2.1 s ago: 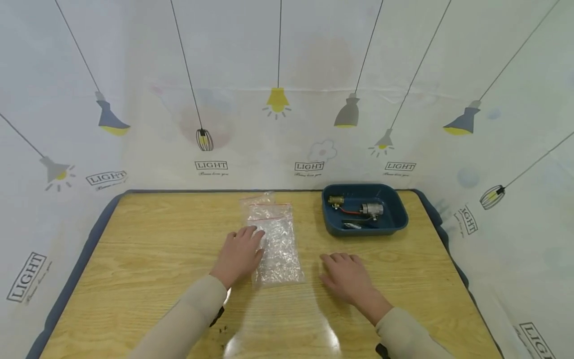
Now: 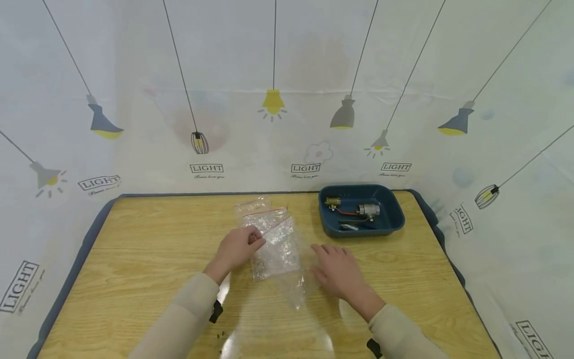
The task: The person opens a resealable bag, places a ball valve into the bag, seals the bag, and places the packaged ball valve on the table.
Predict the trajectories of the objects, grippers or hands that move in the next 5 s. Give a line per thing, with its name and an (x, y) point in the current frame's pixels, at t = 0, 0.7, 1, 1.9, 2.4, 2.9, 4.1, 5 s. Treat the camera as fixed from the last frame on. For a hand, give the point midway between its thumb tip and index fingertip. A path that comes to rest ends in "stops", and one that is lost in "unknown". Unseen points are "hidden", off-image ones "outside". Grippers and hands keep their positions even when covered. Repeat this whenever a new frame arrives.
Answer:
clear resealable plastic bag: (281, 261) (284, 256) (281, 252) (272, 261) (270, 264) stops
left hand: (266, 238) (272, 226) (274, 218) (284, 233) (286, 241) (287, 244) stops
right hand: (312, 252) (318, 220) (316, 212) (296, 236) (293, 247) (291, 249) stops

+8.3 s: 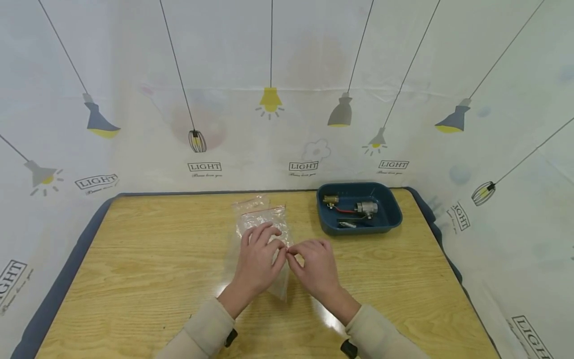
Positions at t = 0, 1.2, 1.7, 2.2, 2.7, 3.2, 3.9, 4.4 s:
clear resealable plastic bag: (264, 264) (266, 264) (265, 262) (266, 263) (269, 263) (272, 262) (278, 261) (278, 260)
left hand: (285, 245) (283, 248) (282, 248) (282, 246) (281, 246) (278, 244) (273, 241) (272, 241)
right hand: (287, 250) (292, 250) (289, 250) (289, 251) (293, 251) (297, 251) (304, 254) (303, 255)

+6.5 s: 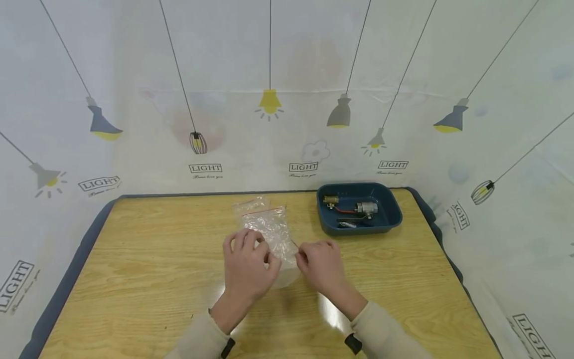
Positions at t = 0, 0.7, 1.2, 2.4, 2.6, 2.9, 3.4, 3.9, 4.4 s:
clear resealable plastic bag: (273, 267) (273, 268) (271, 269) (252, 264) stops
right hand: (300, 254) (304, 258) (301, 257) (351, 211) (360, 207) (365, 206) (357, 204) stops

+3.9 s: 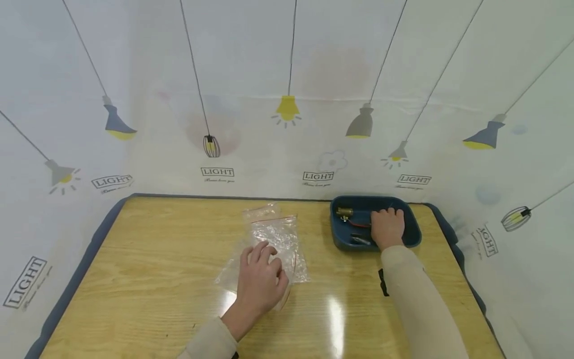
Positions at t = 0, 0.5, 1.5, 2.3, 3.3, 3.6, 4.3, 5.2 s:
clear resealable plastic bag: (257, 275) (257, 276) (256, 276) (256, 275) (266, 272) stops
large silver ball valve: hidden hidden (372, 219) (330, 256) (303, 266) (299, 267) (298, 267) (299, 261)
left hand: (279, 269) (279, 269) (277, 267) (274, 265) (278, 260) stops
right hand: (371, 220) (372, 221) (363, 212) (323, 246) (302, 260) (299, 260) (299, 262) (304, 253)

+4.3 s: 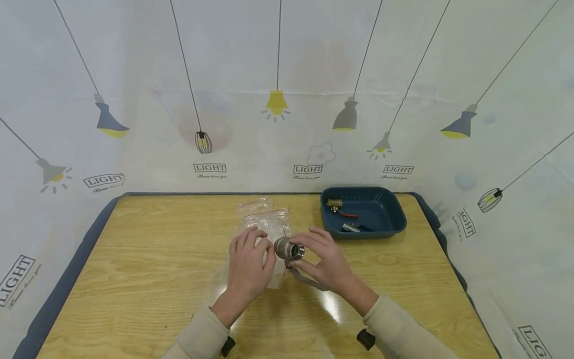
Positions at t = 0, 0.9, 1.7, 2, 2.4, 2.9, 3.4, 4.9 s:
large silver ball valve: (291, 250) (291, 245) (284, 255) (283, 264) (283, 268) (280, 268) (277, 267) (270, 260)
left hand: (272, 246) (274, 245) (279, 248) (281, 251) (281, 253) (279, 250) (277, 247) (260, 240)
right hand: (292, 249) (296, 241) (282, 250) (280, 261) (282, 262) (287, 258) (293, 266) (290, 261)

